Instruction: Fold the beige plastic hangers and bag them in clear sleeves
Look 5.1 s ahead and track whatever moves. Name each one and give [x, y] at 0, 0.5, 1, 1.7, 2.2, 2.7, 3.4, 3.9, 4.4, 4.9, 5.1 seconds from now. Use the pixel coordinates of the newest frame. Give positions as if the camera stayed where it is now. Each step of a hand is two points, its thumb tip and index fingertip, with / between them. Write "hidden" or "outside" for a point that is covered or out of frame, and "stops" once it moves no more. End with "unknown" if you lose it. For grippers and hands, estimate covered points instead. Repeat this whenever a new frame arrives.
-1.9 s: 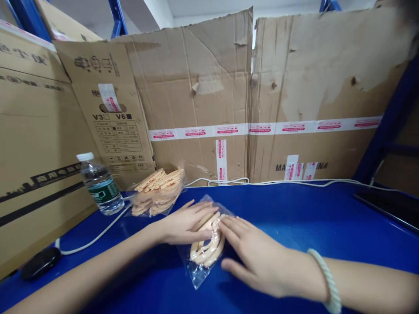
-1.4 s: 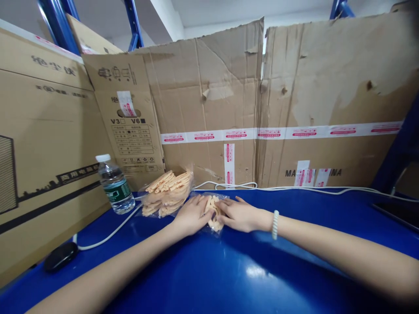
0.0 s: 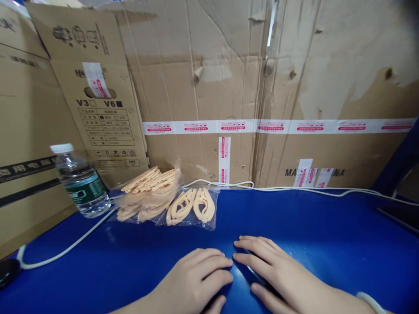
clear plastic sleeve: [191, 207] [191, 207] [191, 207] [191, 207] [191, 207] [195, 207] [198, 210] [214, 224] [260, 275] [259, 264] [255, 261]
bunch of folded beige hangers: [181, 206] [181, 206] [181, 206] [181, 206] [181, 206] [186, 204] [188, 207] [203, 214] [235, 248] [233, 238] [234, 237]
beige folding hanger body: [204, 205] [204, 205] [204, 205] [204, 205] [204, 205] [206, 206] [209, 210] [222, 226] [248, 295] [240, 279] [236, 274]
left hand: [223, 292]/[235, 282] [222, 294]/[238, 284] [222, 295]/[239, 286] [222, 295]/[238, 287] [218, 278]/[234, 257] [205, 236]/[205, 209] [205, 235]/[207, 212] [212, 264]/[221, 230] [220, 299]/[229, 278] [210, 272]/[232, 251] [208, 258]/[222, 236]
right hand: [255, 287]/[229, 260] [254, 288]/[231, 259] [254, 290]/[230, 260] [255, 289]/[232, 260] [255, 288]/[233, 259] [256, 286]/[235, 258] [263, 261]/[247, 248] [272, 240]/[260, 229] [290, 233]/[281, 240] [284, 255]/[269, 261] [275, 260]/[251, 247]

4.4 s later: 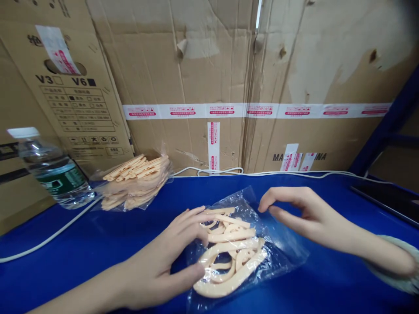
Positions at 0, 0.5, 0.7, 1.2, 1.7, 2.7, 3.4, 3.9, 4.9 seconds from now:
clear plastic sleeve: [241, 246] [241, 237] [237, 235] [233, 234] [233, 232] [234, 236] [233, 240] [234, 240] [223, 230]
bunch of folded beige hangers: [219, 225] [218, 217] [219, 216] [214, 214] [210, 216] [278, 167] [226, 193] stops
beige folding hanger body: [229, 264] [223, 252] [219, 248] [216, 248] [216, 248] [218, 249] [218, 248] [213, 250] [211, 244]
left hand: [204, 271]/[214, 253] [197, 250]/[218, 229] [194, 237]/[209, 217] [201, 251]/[211, 217] [201, 253]/[212, 219] [202, 253]/[214, 224] [202, 254]/[205, 235] [201, 252]/[203, 239] [184, 204]/[180, 195]
right hand: [271, 208]/[263, 215] [266, 229]/[252, 235] [257, 233]/[235, 224] [226, 226]/[220, 211] [218, 226]/[224, 221] [286, 171]/[284, 174] [275, 230]/[270, 256] [228, 252]/[232, 242] [239, 234]/[235, 243]

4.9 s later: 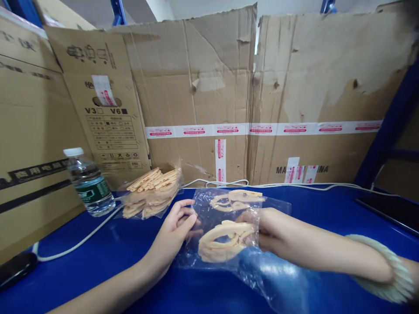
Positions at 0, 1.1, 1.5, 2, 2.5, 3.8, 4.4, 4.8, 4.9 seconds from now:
clear plastic sleeve: [232, 235] [150, 175] stops
bunch of folded beige hangers: [236, 201] [236, 201] [230, 204] [227, 193] [234, 194] stops
beige folding hanger body: [225, 241] [242, 190] [239, 198] [235, 191] [244, 216] [227, 251] [221, 288] stops
small beige hanger extension: hidden hidden hidden hidden hidden [257, 213] [277, 256] [281, 261] [280, 259]
left hand: [199, 210]/[195, 204] [150, 153]/[146, 145] [199, 241]/[219, 236] [225, 266]/[238, 253] [217, 240]/[221, 219] [229, 238]/[224, 240] [240, 259]/[240, 257] [234, 254]/[242, 266] [234, 255]/[240, 268]
right hand: [247, 237]/[243, 244] [244, 194]/[246, 197] [234, 213]/[228, 193] [229, 198]/[229, 189] [247, 214]/[246, 208] [250, 237]/[256, 232] [250, 246]/[251, 252] [253, 252]/[245, 255] [252, 252]/[244, 254]

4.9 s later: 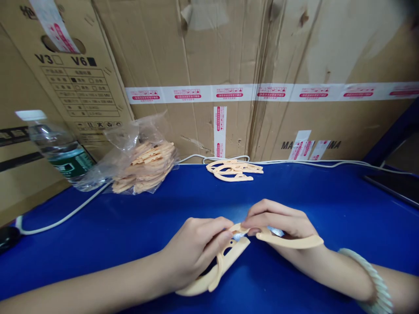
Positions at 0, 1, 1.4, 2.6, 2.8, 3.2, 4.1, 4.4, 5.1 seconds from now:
beige folding hanger body: [215, 266] [198, 232] [212, 222] [223, 229] [220, 220] [212, 214] [211, 211] [211, 211] [217, 217]
small beige hanger extension: [288, 242] [280, 190] [279, 202] [282, 203] [282, 203] [282, 203] [278, 190] stops
curved beige hanger arm: hidden hidden hidden [263, 212] [270, 210] [280, 205] [263, 201] [264, 197] [268, 192]
beige hanger hook: hidden [205, 227] [218, 225] [234, 227] [234, 224] [224, 213] [225, 211] [226, 211] [230, 218]
left hand: [231, 233]/[236, 245] [221, 200]/[223, 202] [211, 196]/[220, 189] [229, 220]/[234, 224] [228, 215]/[233, 222] [223, 202]/[221, 216] [222, 198]/[221, 216] [221, 198]/[220, 215] [228, 211]/[227, 201]
right hand: [252, 231]/[242, 233] [278, 203]/[270, 195] [281, 200]/[268, 178] [248, 241]/[247, 252] [250, 233]/[252, 248] [261, 232]/[259, 244] [282, 205]/[278, 206] [275, 222]/[263, 217] [269, 225]/[253, 205]

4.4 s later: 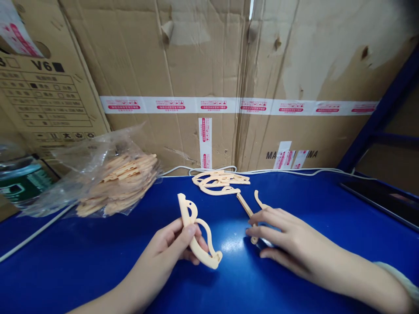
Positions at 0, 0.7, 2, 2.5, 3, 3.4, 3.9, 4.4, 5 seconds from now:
beige folding hanger body: [192, 237] [199, 244] [203, 237] [211, 269] [219, 280] [220, 282] [182, 257] [186, 255] [210, 272]
small beige hanger extension: hidden hidden [247, 265] [276, 304] [263, 288] [263, 291] [275, 214] [265, 208] [265, 212]
beige hanger hook: [209, 235] [214, 242] [215, 294] [205, 298] [202, 290] [200, 284] [197, 277] [210, 247] [251, 251]
left hand: [203, 222]/[204, 240] [211, 237]/[212, 221] [203, 240]/[208, 231] [215, 271]/[224, 252] [224, 284]/[212, 290] [223, 286]/[216, 293] [204, 227]/[205, 236] [197, 219]/[190, 221] [211, 237]/[199, 235]
right hand: [262, 243]/[251, 237] [256, 247]/[239, 225] [260, 255]/[242, 237] [246, 267]/[235, 268] [241, 290]/outside [251, 291]/outside [279, 217]/[269, 217] [279, 212]/[259, 210] [249, 309]/[239, 289]

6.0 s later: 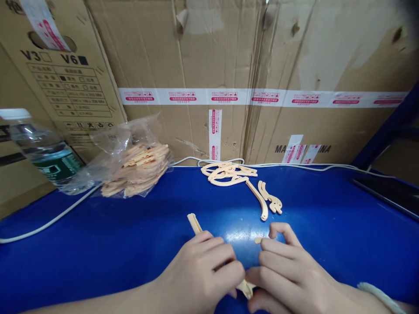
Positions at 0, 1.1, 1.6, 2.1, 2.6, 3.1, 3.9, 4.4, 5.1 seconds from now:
beige folding hanger body: [213, 253] [212, 218] [208, 203] stops
small beige hanger extension: [268, 198] [268, 198] [266, 194] [273, 194] [274, 190] stops
beige hanger hook: [261, 249] [246, 206] [243, 207] [243, 207] [240, 204] [237, 199] [232, 199] stops
left hand: [248, 276]/[232, 283] [224, 257]/[232, 248] [217, 255]/[226, 225] [219, 253]/[227, 231] [220, 253]/[228, 232] [220, 253]/[230, 235] [216, 254]/[227, 230] [217, 192]/[223, 183] [227, 176]/[230, 167]
right hand: [256, 296]/[260, 298] [254, 248]/[234, 236] [277, 207]/[260, 198] [275, 204]/[269, 202] [252, 255]/[233, 223] [249, 257]/[231, 212] [267, 216]/[253, 212] [265, 214]/[253, 213] [266, 219]/[250, 209]

